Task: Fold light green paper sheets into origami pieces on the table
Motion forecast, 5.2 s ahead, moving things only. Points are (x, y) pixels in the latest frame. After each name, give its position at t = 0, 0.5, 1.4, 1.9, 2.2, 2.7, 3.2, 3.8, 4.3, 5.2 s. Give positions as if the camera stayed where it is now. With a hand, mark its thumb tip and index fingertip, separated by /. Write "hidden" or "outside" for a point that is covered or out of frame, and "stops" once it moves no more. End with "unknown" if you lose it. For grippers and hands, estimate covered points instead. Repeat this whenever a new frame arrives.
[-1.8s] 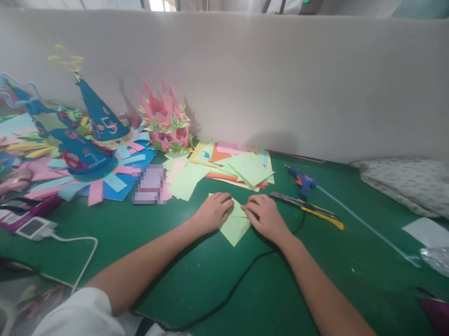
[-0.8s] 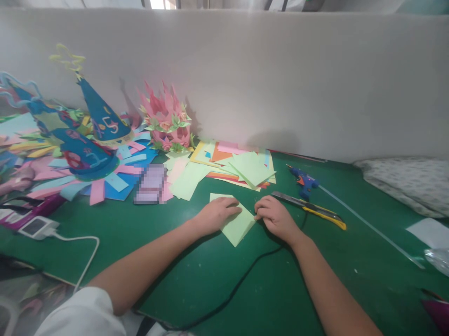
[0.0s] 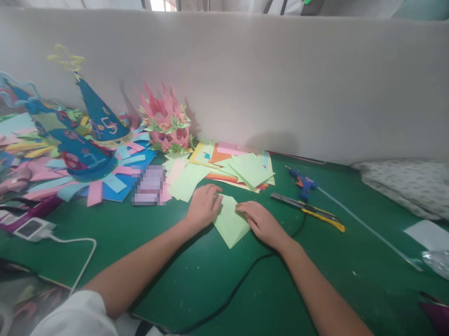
left hand: (221, 197)/(221, 193) (218, 201)/(221, 191) (227, 216)/(229, 216) (228, 217)/(230, 217) (226, 217)/(231, 217) (228, 218)/(232, 217) (228, 218)/(231, 218) (227, 220)/(231, 220) (234, 218)/(233, 218) (233, 218)/(233, 218)
right hand: (247, 215)/(234, 212) (246, 217)/(232, 211) (245, 217)/(230, 212) (243, 218)/(232, 215) (243, 218)/(231, 216) (242, 219)/(230, 216) (242, 219)/(230, 216) (245, 219)/(230, 217) (245, 218)/(231, 217) (255, 211)/(240, 211)

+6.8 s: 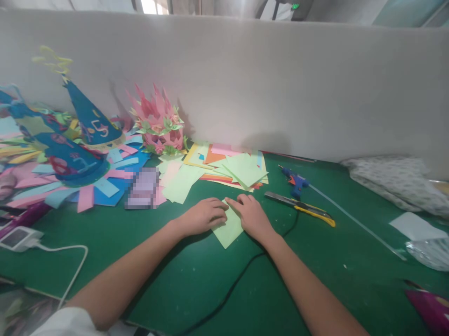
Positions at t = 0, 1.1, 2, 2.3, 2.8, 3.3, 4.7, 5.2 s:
left hand: (227, 220)/(226, 222) (223, 222)/(228, 222) (224, 222)/(228, 222) (221, 226)/(223, 223) (219, 236)/(222, 217) (219, 237)/(208, 222) (225, 233)/(240, 221) (224, 233)/(237, 224)
right hand: (242, 209)/(226, 199) (238, 209)/(224, 201) (240, 210)/(224, 199) (240, 210)/(225, 200) (241, 210)/(225, 200) (240, 210)/(225, 200) (251, 218)/(238, 197) (249, 215)/(239, 200)

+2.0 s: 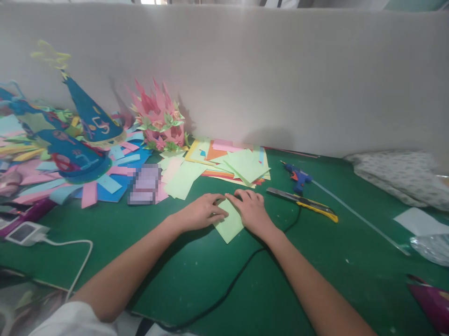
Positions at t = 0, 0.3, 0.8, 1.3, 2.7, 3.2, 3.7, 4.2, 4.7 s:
left hand: (226, 218)/(229, 217) (223, 221)/(225, 219) (221, 232)/(224, 213) (221, 232)/(210, 218) (227, 229)/(242, 217) (226, 228)/(239, 219) (232, 229)/(234, 223) (237, 226)/(239, 207) (237, 225)/(237, 204)
right hand: (242, 206)/(226, 195) (242, 205)/(226, 196) (242, 206)/(227, 196) (242, 206)/(226, 196) (253, 213)/(240, 193) (251, 211)/(241, 196) (243, 206)/(239, 192) (248, 200)/(244, 192) (246, 204)/(240, 204)

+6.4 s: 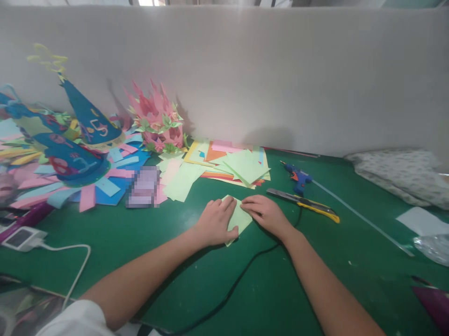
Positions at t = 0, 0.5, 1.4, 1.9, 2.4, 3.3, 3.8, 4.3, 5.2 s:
left hand: (238, 227)/(237, 204) (237, 228)/(237, 203) (237, 228)/(241, 207) (237, 228)/(242, 209) (237, 227)/(239, 210) (237, 228)/(234, 206) (239, 227)/(236, 203) (242, 227)/(236, 203) (247, 237)/(240, 208)
right hand: (246, 208)/(238, 209) (250, 210)/(239, 209) (250, 205)/(235, 202) (257, 203)/(247, 204) (244, 204)/(246, 206) (242, 204)/(233, 200) (243, 205)/(233, 198) (253, 205)/(245, 206) (247, 213)/(245, 210)

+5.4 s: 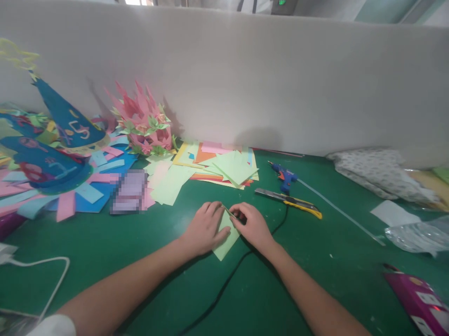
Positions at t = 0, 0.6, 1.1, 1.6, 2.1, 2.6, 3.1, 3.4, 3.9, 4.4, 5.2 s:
light green folded origami paper: (227, 233) (227, 236) (220, 234) stops
left hand: (230, 227)/(228, 211) (224, 224)/(228, 215) (216, 214)/(218, 211) (203, 205)/(205, 197) (205, 207)/(206, 202) (207, 208)/(209, 208) (205, 210)/(211, 214) (205, 211)/(211, 215) (205, 212)/(209, 217) (205, 213)/(209, 219) (204, 214)/(207, 221)
right hand: (233, 216)/(230, 215) (232, 215)/(227, 218) (231, 217)/(219, 207) (233, 219)/(219, 209) (231, 219)/(216, 213) (232, 219)/(216, 211) (231, 218)/(216, 208) stops

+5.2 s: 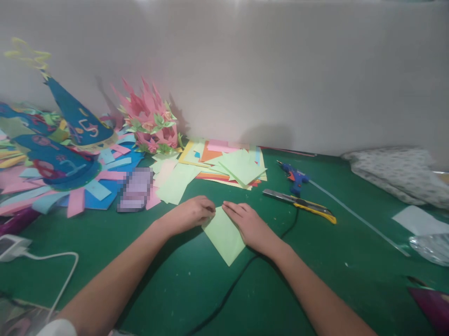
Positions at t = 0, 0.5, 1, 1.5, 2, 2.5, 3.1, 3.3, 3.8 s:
light green folded origami paper: (225, 234) (226, 235) (227, 234) (225, 234) (226, 234) (227, 234) (227, 234) (228, 234) (236, 238)
left hand: (210, 215)/(212, 222) (218, 214)/(219, 218) (217, 216)/(219, 217) (207, 215)/(206, 222) (211, 213)/(206, 209) (220, 215)/(216, 213) (221, 218)/(224, 214) (221, 218)/(223, 208) (226, 222)/(227, 214)
right hand: (238, 220)/(221, 207) (239, 220)/(222, 208) (238, 220)/(224, 206) (239, 220)/(224, 206) (241, 220)/(223, 205) (243, 220)/(227, 201) (244, 220)/(227, 203) (245, 219)/(228, 204) (239, 207)/(235, 209)

